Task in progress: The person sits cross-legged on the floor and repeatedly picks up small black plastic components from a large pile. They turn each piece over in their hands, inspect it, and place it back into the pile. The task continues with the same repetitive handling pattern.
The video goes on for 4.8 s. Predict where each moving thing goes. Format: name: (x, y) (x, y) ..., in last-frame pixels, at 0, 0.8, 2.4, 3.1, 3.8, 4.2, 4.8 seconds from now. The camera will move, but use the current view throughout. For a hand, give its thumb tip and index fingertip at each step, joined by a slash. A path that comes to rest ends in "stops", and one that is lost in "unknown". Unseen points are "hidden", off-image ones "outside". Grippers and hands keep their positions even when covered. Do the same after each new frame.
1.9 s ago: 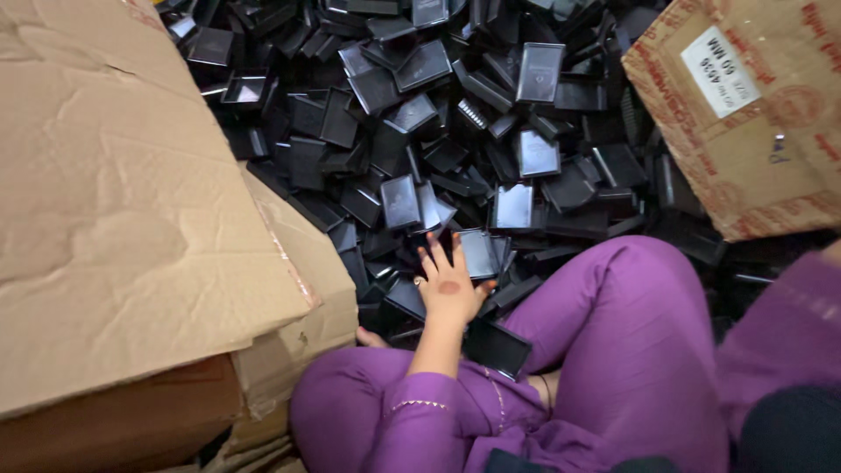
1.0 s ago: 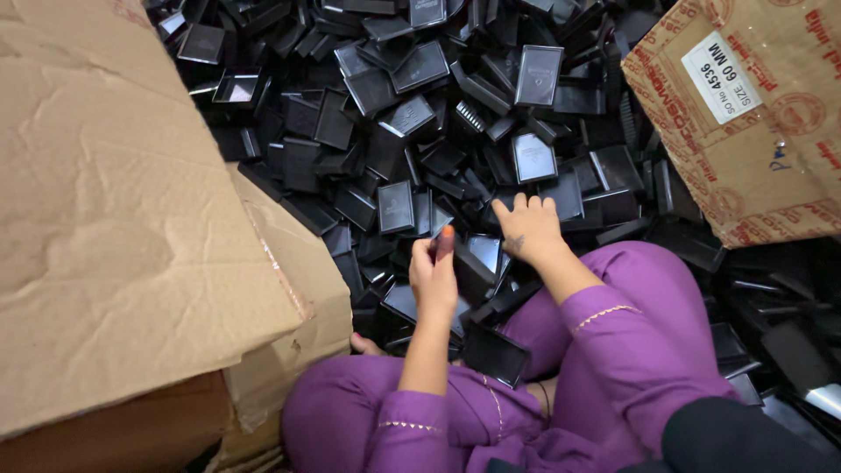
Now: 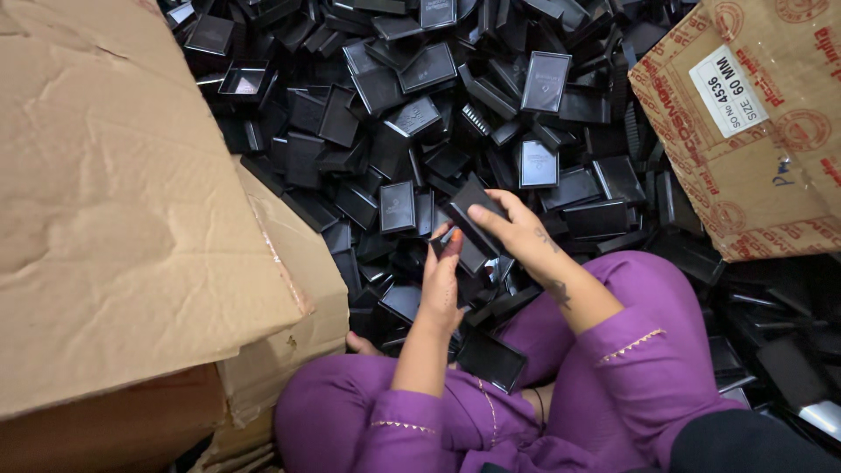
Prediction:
black plastic tray: (463, 251) (428, 256) hidden hidden hidden hidden hidden
black plastic tray: (476, 210) (445, 249) hidden hidden hidden hidden hidden
black plastic tray: hidden hidden (478, 261) (474, 239) (424, 234) (411, 252) (461, 246)
black plastic tray: hidden hidden hidden hidden (465, 201) (476, 191) (480, 242)
left hand: (451, 234)/(459, 221) (396, 248)/(422, 224) (489, 290)/(463, 245) (475, 245)/(472, 234) (373, 239)/(403, 208) (387, 241)/(382, 218) (468, 245)/(459, 226)
right hand: (476, 213)/(479, 194) (435, 268)/(435, 222) (678, 115)/(742, 82) (514, 280)/(515, 218) (472, 264)/(463, 217) (482, 222)/(486, 203) (478, 226)/(465, 217)

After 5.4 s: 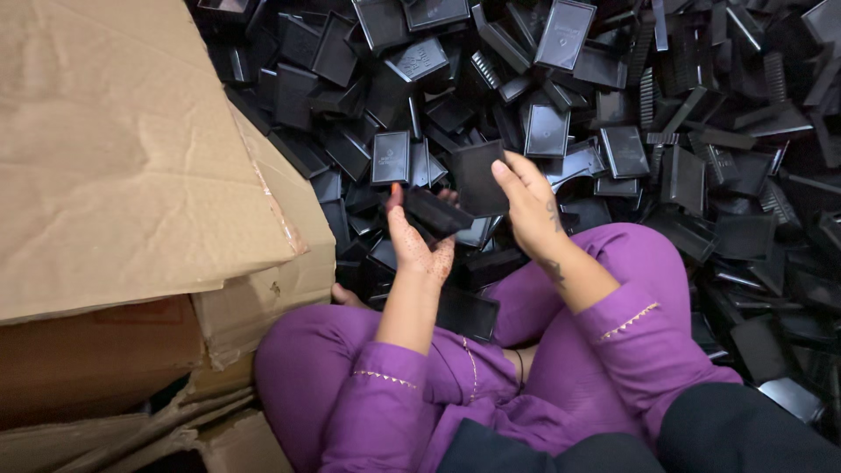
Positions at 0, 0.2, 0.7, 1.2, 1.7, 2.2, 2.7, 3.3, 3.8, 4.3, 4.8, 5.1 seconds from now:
black plastic tray: (434, 213) (443, 224) (461, 230) (453, 239) (456, 218) (454, 222) (426, 218) (467, 233) (459, 228) (462, 224) (406, 220) (406, 223)
black plastic tray: (480, 179) (471, 195) (473, 204) (464, 205) (477, 212) (479, 218) (449, 213) (486, 228) (478, 222) (479, 216) (426, 210) (425, 209)
black plastic tray: hidden hidden hidden hidden hidden hidden hidden hidden hidden (475, 173) (436, 179) (458, 194)
left hand: (392, 188)/(425, 191) (410, 192)/(446, 192) (472, 207)/(471, 201) (455, 195)/(474, 198) (466, 198)/(479, 197) (463, 205)/(477, 204) (430, 199)/(438, 194) (474, 220)/(476, 213) (468, 212)/(466, 207) (452, 203)/(458, 193) (417, 199)/(397, 187) (409, 199)/(399, 194)
right hand: (500, 168)/(490, 155) (482, 184)/(480, 165) (486, 225)/(473, 191) (482, 233)/(459, 166) (472, 264)/(469, 155) (470, 269)/(461, 170) (632, 95)/(711, 30) (620, 104)/(663, 67) (546, 160)/(565, 107) (498, 143)/(499, 126) (448, 195)/(449, 154) (461, 192)/(472, 140)

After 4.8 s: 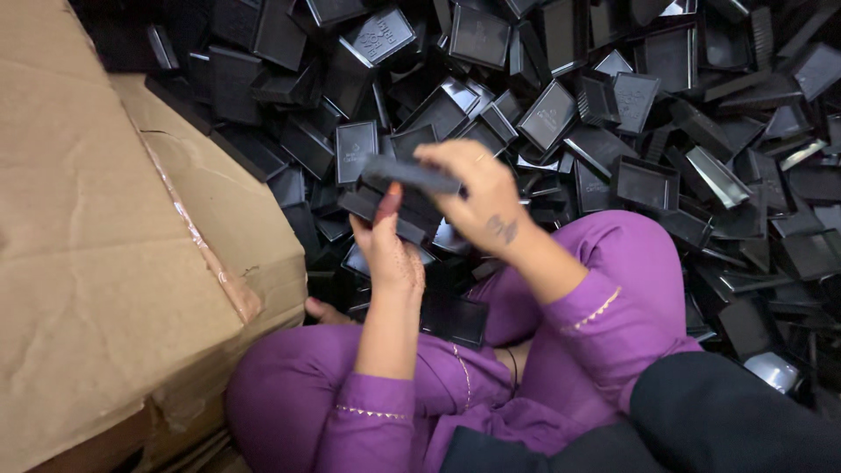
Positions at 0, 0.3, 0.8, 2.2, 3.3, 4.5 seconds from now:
black plastic tray: (381, 217) (381, 220) (394, 220) (387, 218) (379, 208) (421, 243)
black plastic tray: (402, 205) (401, 203) (413, 205) (396, 201) (390, 188) hidden
black plastic tray: (411, 175) (436, 183) hidden hidden hidden hidden
ribbed black plastic tray: hidden hidden (425, 169) (415, 183) (427, 179) (422, 170)
left hand: (392, 194)/(369, 181) (383, 195)/(371, 187) (397, 195)/(381, 187) (398, 200)/(385, 173) (427, 210)/(387, 175) (441, 242)/(423, 180)
right hand: (426, 192)/(424, 145) (439, 180)/(447, 121) (440, 171)/(438, 139) (422, 220)/(406, 154) (430, 239)/(413, 139) (440, 167)/(435, 131)

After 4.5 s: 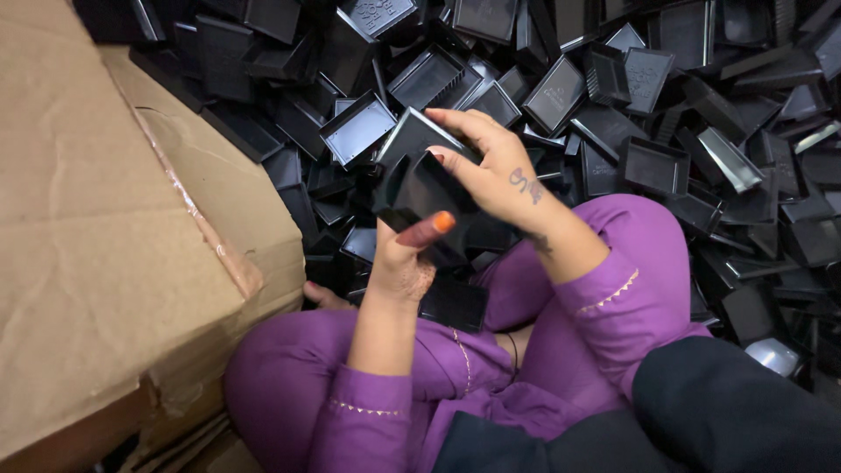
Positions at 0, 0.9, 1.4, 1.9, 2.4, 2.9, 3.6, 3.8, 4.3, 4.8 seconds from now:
black plastic tray: (423, 226) (406, 200) (394, 213) (388, 202) (393, 196) (408, 191) (440, 216) (441, 200) (440, 198) (414, 216)
ribbed black plastic tray: hidden (458, 120) (445, 149) (422, 137) (441, 180) (466, 148) (496, 253) stops
left hand: (444, 224)/(425, 161) (384, 216)/(404, 170) (416, 196)/(405, 165) (383, 192)/(385, 163) (431, 195)/(412, 156) (442, 186)/(426, 153) (486, 219)/(478, 184) (472, 208)/(458, 181) (475, 207)/(459, 184) (374, 189)/(404, 184)
right hand: (443, 147)/(437, 110) (496, 135)/(485, 69) (455, 200)/(436, 117) (436, 196)/(419, 108) (437, 233)/(402, 131) (450, 195)/(440, 116) (474, 170)/(464, 191) (480, 127)/(471, 150) (488, 120)/(502, 89) (470, 118)/(465, 65)

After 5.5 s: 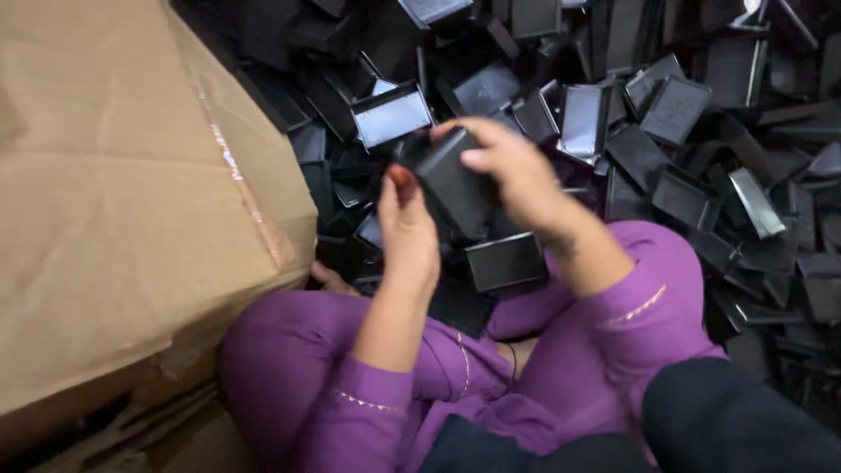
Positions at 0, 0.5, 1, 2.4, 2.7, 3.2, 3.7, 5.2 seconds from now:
black plastic tray: (418, 184) (409, 178) (423, 174) (435, 162) (431, 156) (404, 159) (473, 206) (496, 230)
ribbed black plastic tray: (457, 177) (451, 184) (446, 174) (489, 248) (486, 237) (486, 237) (527, 216) (520, 199)
left hand: (399, 176)/(408, 147) (374, 181)/(406, 145) (421, 192)/(419, 153) (457, 187)/(412, 140) (456, 163)/(405, 141) (411, 153)/(411, 150) (501, 211)/(487, 184) (514, 249)/(513, 230)
right hand: (475, 152)/(449, 129) (442, 218)/(433, 131) (447, 216)/(432, 126) (490, 278)/(480, 184) (490, 282)/(487, 212) (494, 262)/(491, 213) (520, 223)/(512, 202) (516, 205)/(513, 203)

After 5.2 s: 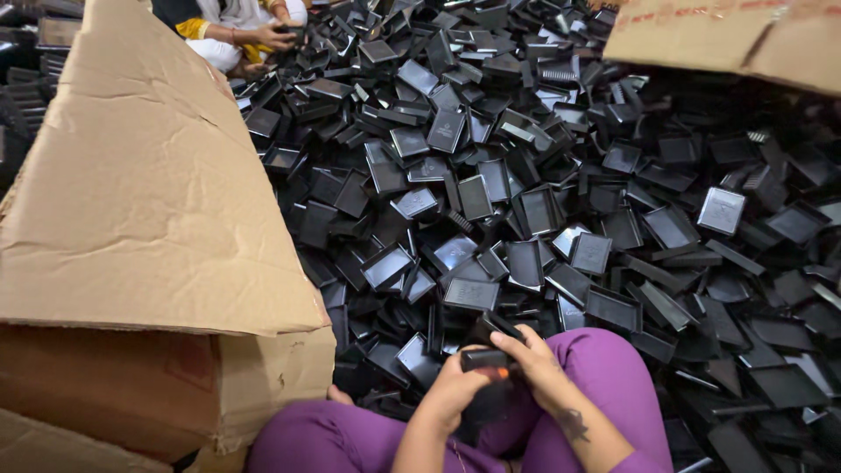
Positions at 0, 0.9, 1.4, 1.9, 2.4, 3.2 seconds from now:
black plastic tray: (484, 360) (459, 343) (476, 353) (500, 364) (512, 375) (482, 336)
ribbed black plastic tray: (501, 334) (518, 333) (539, 348) (567, 366) (538, 399) (520, 333)
left hand: (502, 376)/(499, 360) (497, 360)/(474, 319) (513, 374)/(493, 326) (542, 415)/(523, 342) (539, 384)/(539, 360) (519, 347)/(492, 314)
right hand: (497, 338)/(497, 339) (562, 313)/(532, 312) (568, 310)/(548, 332) (600, 310)/(581, 349) (565, 329)/(553, 349) (522, 352)/(525, 309)

